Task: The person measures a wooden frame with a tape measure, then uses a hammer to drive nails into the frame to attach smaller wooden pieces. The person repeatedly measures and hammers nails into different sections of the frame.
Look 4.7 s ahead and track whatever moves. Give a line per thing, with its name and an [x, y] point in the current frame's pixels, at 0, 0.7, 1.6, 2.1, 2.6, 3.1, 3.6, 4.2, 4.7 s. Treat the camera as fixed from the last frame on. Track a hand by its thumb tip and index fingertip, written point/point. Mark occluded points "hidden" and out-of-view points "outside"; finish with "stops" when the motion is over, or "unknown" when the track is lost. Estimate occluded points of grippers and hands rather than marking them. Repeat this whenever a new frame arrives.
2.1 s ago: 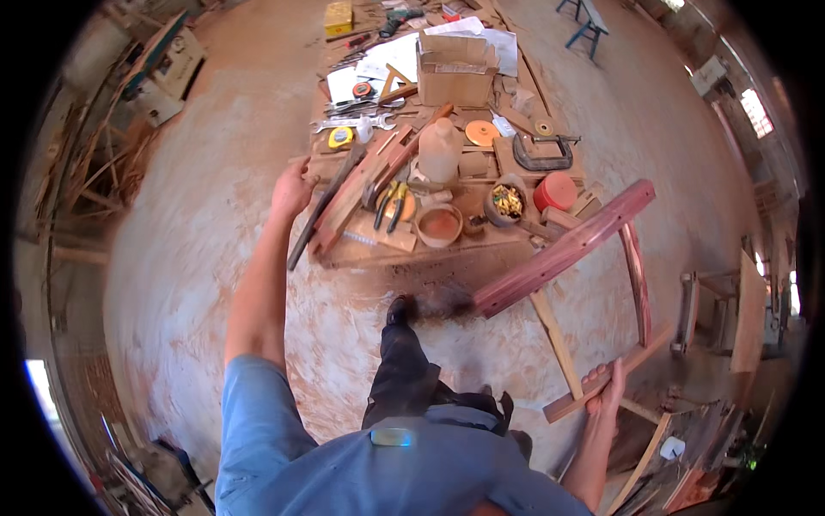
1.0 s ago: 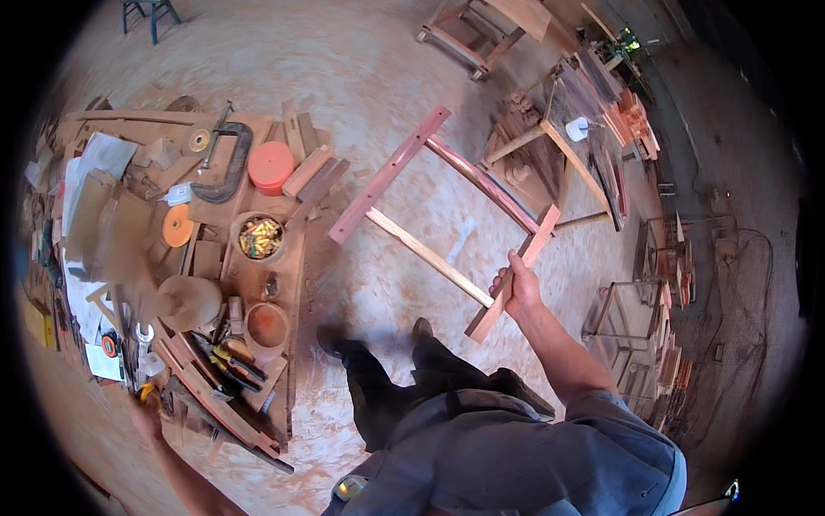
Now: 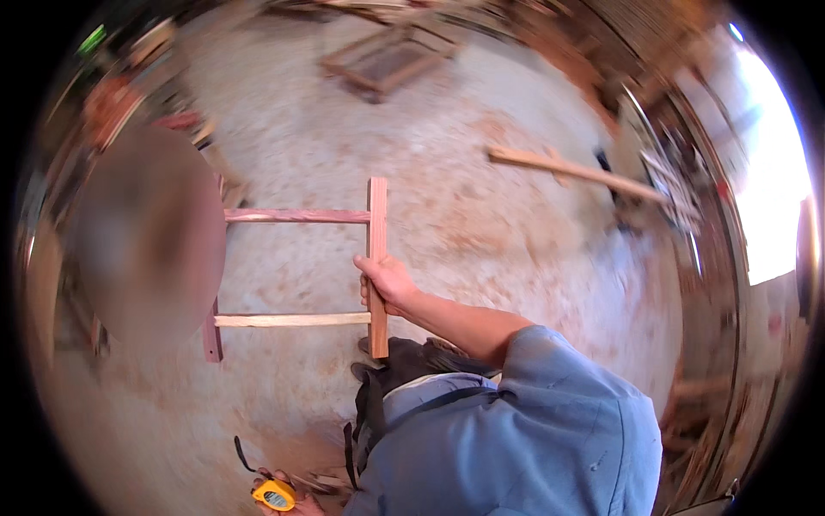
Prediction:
wooden frame with two rails and two crossbars: [294, 268] [429, 254] [120, 317] [88, 414] [69, 425] [44, 373] [42, 339] stops
yellow tape measure: [275, 495] [286, 418] [177, 469] [118, 469] [83, 458] hidden hidden hidden hidden
left hand: [262, 498]/[256, 480] [270, 401]/[286, 388] [169, 444]/[174, 439] [107, 454]/[111, 448] [82, 451]/[84, 448] [93, 473]/[95, 469] unknown
right hand: [358, 258]/[366, 269] [495, 282]/[490, 296] [162, 291]/[174, 310] [83, 380]/[93, 383] [63, 393]/[69, 394] [47, 362]/[51, 367] [48, 338]/[52, 341] [51, 351]/[55, 358] [49, 386]/[51, 387]

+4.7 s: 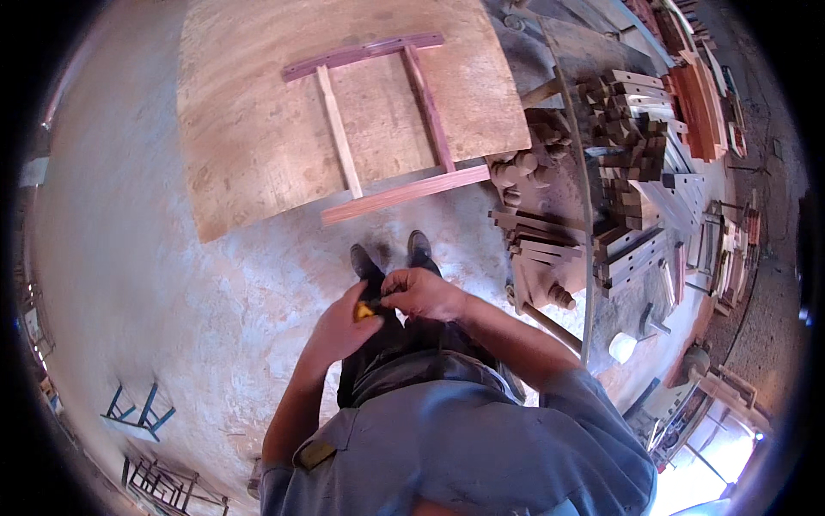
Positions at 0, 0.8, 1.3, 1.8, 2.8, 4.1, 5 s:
yellow tape measure: [365, 311] [316, 368] [319, 357] [317, 352] [291, 331] [298, 330] [300, 329]
left hand: [377, 320]/[364, 290] [316, 344]/[319, 347] [317, 324]/[323, 332] [314, 320]/[319, 326] [287, 297]/[290, 306] [294, 298]/[295, 308] [295, 297]/[296, 306]
right hand: [385, 298]/[386, 298] [414, 128]/[409, 139] [385, 152]/[383, 163] [378, 143]/[374, 155] [419, 228]/[416, 239] stops

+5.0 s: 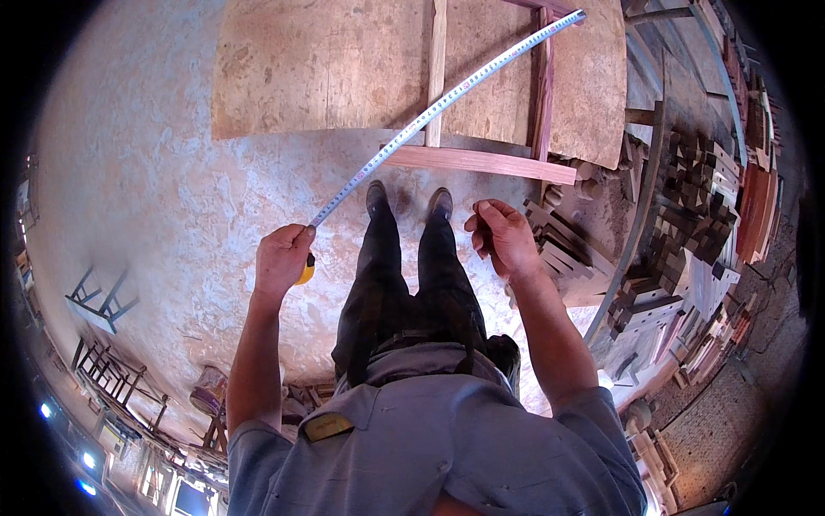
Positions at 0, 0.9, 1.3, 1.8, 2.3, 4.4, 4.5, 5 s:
wooden frame with two rails and two crossbars: [489, 77] [489, 77] [489, 77] [489, 77] [489, 77] [489, 77] [489, 77] [463, 67]
yellow tape measure: [304, 270] [408, 295] [530, 291] [576, 287] [585, 287] [578, 283] [576, 287] [474, 379]
left hand: [309, 231]/[307, 241] [414, 254]/[422, 262] [400, 248]/[403, 244] [362, 241]/[364, 240] [342, 242]/[343, 240] [375, 96]/[366, 91] [385, 80]/[374, 79] [412, 14]/[403, 10]
right hand: [483, 203]/[474, 210] [427, 226]/[411, 224] [523, 240]/[517, 253] [568, 238]/[562, 248] [577, 235]/[573, 245] [591, 238]/[583, 248] [590, 245]/[581, 255] [504, 352]/[490, 358]

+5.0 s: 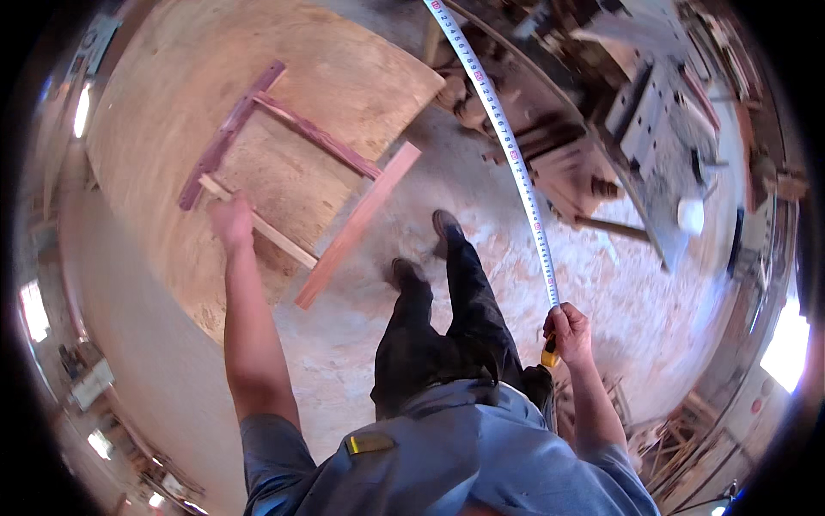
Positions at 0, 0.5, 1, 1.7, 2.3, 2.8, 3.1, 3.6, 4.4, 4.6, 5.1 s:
wooden frame with two rails and two crossbars: [291, 183] [371, 211] [469, 249] [472, 241] [473, 244] [467, 249] [442, 273] [286, 222] [264, 197] stops
yellow tape measure: [550, 353] [539, 398] [520, 434] [487, 431] [487, 429] [496, 428] [523, 426] [565, 367] [514, 254] [515, 244] [511, 239]
left hand: [240, 193]/[237, 195] [314, 227]/[295, 221] [442, 248]/[435, 244] [455, 242]/[447, 238] [449, 250]/[442, 249] [433, 259]/[428, 257] [387, 274]/[378, 264] [237, 232]/[235, 237] [235, 211]/[230, 220] [249, 224]/[244, 229] [254, 229]/[253, 230]
right hand: [555, 308]/[549, 323] [549, 364]/[542, 376] [528, 409]/[523, 417] [497, 412]/[492, 419] [498, 410]/[492, 417] [507, 407]/[501, 413] [530, 398]/[525, 407] [571, 334]/[568, 346] [476, 221]/[486, 231] [474, 213]/[486, 222] [469, 210]/[483, 216]

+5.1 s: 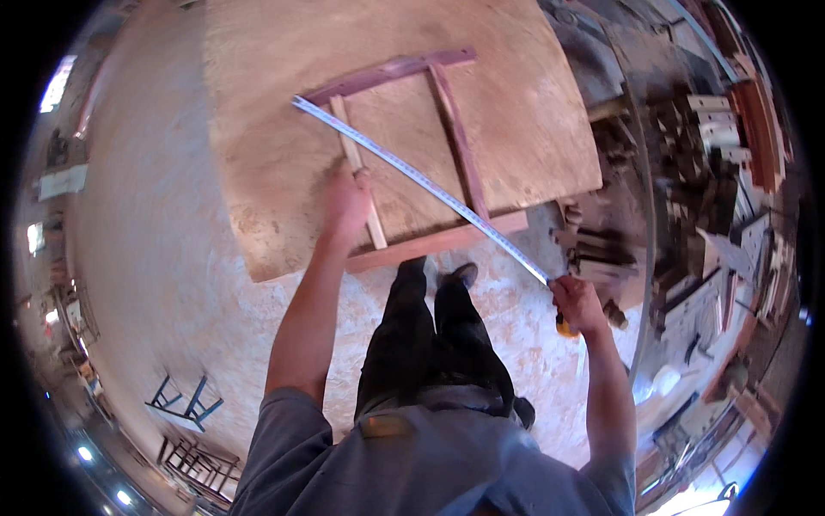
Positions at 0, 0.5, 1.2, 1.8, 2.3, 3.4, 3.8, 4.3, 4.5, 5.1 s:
yellow tape measure: [566, 325] [574, 295] hidden hidden hidden [373, 338] [335, 348] [332, 347] [328, 342] [337, 334]
left hand: [361, 172]/[353, 169] [352, 169]/[345, 169] [349, 167]/[341, 170] [350, 164]/[339, 172] [349, 165]/[340, 170] [380, 305]/[384, 311] [344, 316]/[345, 321] [342, 315]/[345, 321] [336, 308]/[336, 316] [335, 300]/[335, 305]
right hand: [553, 285]/[556, 295] [562, 257]/[568, 262] [560, 251]/[567, 256] [560, 250]/[566, 255] [559, 250]/[565, 255] [440, 321]/[442, 309] [484, 307]/[485, 301] [488, 309]/[488, 303] [498, 307]/[497, 301] [514, 302]/[512, 298]

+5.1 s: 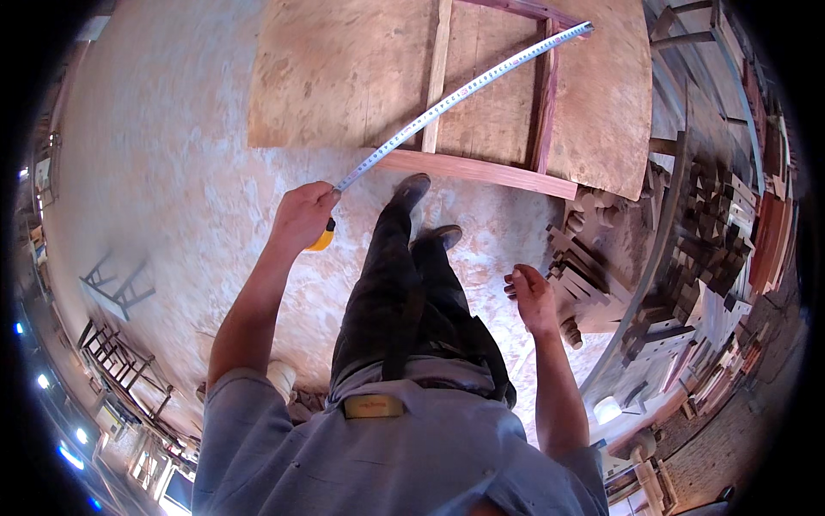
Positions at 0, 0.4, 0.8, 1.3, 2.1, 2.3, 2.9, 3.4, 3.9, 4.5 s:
wooden frame with two rails and two crossbars: [491, 85] [491, 85] [491, 85] [491, 85] [491, 85] [491, 85] [491, 85] [493, 99] [517, 238] [494, 249]
yellow tape measure: [321, 236] [325, 236] [328, 235] [328, 237] [329, 237] [354, 261] [506, 308] [469, 352] [390, 400] [336, 374]
left hand: [335, 194]/[331, 202] [336, 194]/[330, 198] [337, 194]/[332, 198] [339, 195]/[335, 201] [338, 198]/[334, 198] [376, 223]/[372, 226] [434, 46]/[417, 52] [465, 44]/[459, 36] [510, 239]/[511, 225] [490, 250]/[490, 244]
right hand: [516, 272]/[512, 268] [514, 275]/[511, 271] [511, 276]/[508, 272] [510, 273]/[506, 270] [504, 275]/[502, 271] [479, 267]/[477, 255] [539, 269]/[519, 273] [503, 329]/[488, 329] [414, 386]/[401, 386] [353, 367]/[346, 367]

